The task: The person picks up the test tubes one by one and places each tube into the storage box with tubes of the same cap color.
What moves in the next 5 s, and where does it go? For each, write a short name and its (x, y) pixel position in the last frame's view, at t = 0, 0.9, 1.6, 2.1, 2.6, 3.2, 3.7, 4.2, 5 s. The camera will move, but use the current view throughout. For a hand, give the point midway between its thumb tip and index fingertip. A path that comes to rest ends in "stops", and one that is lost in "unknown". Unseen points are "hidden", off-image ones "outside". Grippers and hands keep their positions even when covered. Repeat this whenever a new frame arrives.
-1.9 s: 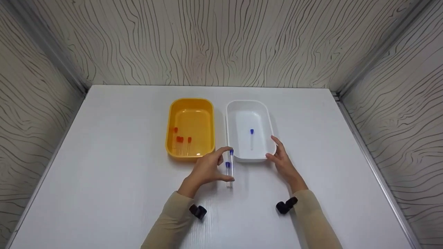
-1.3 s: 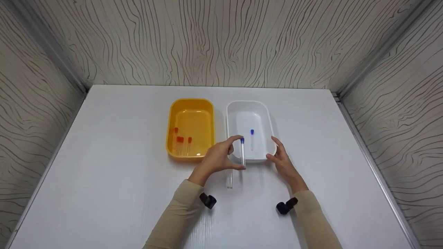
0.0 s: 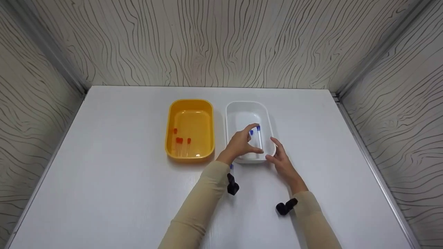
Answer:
blue-capped test tube: (260, 138) (254, 144) (254, 149) stops
left hand: (267, 144) (261, 150) (262, 150) (261, 151) (260, 155) (252, 166) (242, 174) (237, 180) (234, 182)

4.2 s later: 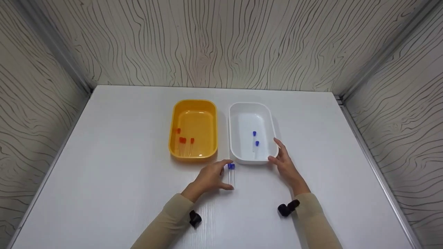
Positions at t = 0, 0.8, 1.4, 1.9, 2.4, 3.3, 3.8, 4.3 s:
blue-capped test tube: (230, 176) (230, 176) (229, 176) (230, 172) (235, 166) (248, 148) (253, 140) (259, 142)
left hand: (239, 181) (236, 183) (235, 182) (237, 178) (242, 172) (254, 153) (261, 146) (266, 148)

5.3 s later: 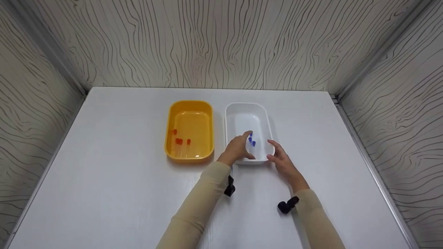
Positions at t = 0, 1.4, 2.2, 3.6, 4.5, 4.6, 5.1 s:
blue-capped test tube: (249, 148) hidden (238, 153) stops
left hand: (259, 151) (254, 151) (244, 170) (235, 182) (237, 182) stops

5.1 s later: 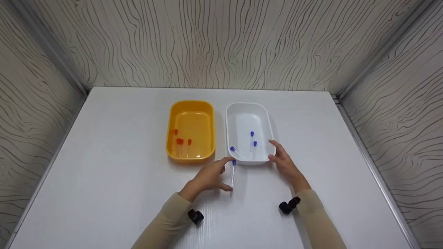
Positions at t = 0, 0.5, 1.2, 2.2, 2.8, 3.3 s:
blue-capped test tube: (233, 174) (237, 166) (243, 152) (250, 140) (254, 140) (253, 144)
left hand: (239, 179) (243, 172) (249, 158) (256, 146) (260, 146) (258, 149)

